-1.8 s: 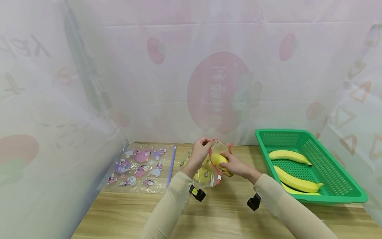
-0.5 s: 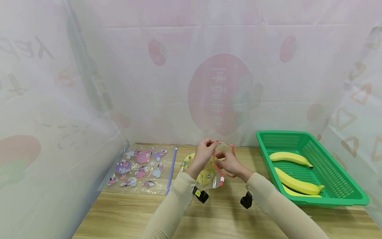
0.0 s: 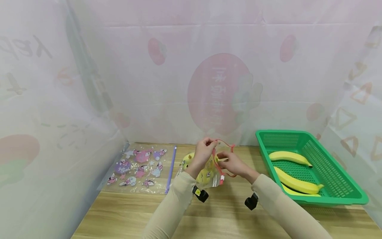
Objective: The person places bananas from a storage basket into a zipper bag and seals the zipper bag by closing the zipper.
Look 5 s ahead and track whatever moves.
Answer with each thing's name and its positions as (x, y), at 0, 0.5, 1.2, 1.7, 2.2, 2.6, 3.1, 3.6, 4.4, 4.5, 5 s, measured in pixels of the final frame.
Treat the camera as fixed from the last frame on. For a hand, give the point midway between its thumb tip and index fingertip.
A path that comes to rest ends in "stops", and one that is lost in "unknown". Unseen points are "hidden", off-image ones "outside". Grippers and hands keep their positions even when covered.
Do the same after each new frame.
clear Mickey bag with red zipper: (207, 171) (207, 170) (208, 170) (210, 165) (213, 164) (216, 165) (218, 167) stops
left hand: (212, 142) (211, 142) (212, 142) (205, 135) (210, 135) (209, 134) (214, 129) (221, 136) (224, 136) (227, 135) (229, 136)
right hand: (212, 158) (220, 164) (218, 177) (224, 156) (226, 145) (228, 137) (229, 135) (228, 137) (231, 133) stops

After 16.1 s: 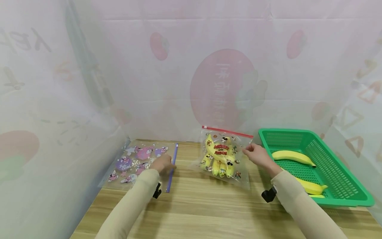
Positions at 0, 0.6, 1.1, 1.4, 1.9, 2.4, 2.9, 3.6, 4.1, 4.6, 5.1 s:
clear cartoon bag with purple zipper: (140, 165) (142, 165) (141, 164) (142, 164) (146, 165) (148, 167) (148, 166) (148, 165) (156, 155) (179, 148) (186, 145)
left hand: (169, 166) (166, 165) (158, 160) (160, 161) (167, 165) (177, 166) (176, 167) (172, 165) (175, 154) (183, 145) (182, 137)
right hand: (238, 150) (210, 169) (169, 189) (161, 195) (168, 197) (170, 201) (170, 202) (181, 188) (194, 163) (206, 137) (208, 134)

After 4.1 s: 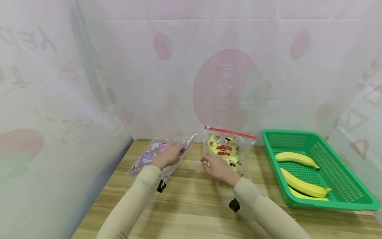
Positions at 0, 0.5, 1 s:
clear cartoon bag with purple zipper: (159, 155) (182, 148) (188, 145)
left hand: (178, 153) (186, 145) (185, 137)
right hand: (196, 163) (209, 137) (211, 135)

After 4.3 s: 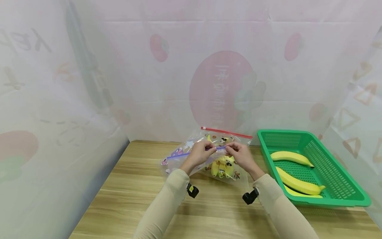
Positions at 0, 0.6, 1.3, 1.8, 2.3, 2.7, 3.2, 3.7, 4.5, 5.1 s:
clear cartoon bag with purple zipper: (190, 157) (195, 157) (198, 157) (199, 158) (201, 158) stops
left hand: (211, 149) (208, 149) (204, 149) (201, 150) (196, 151) (193, 151) (190, 153) (186, 153) (181, 151) (177, 151)
right hand: (220, 147) (222, 146) (225, 145) (227, 146) (228, 146) (229, 146) (230, 146) (231, 146) (233, 145) (235, 145)

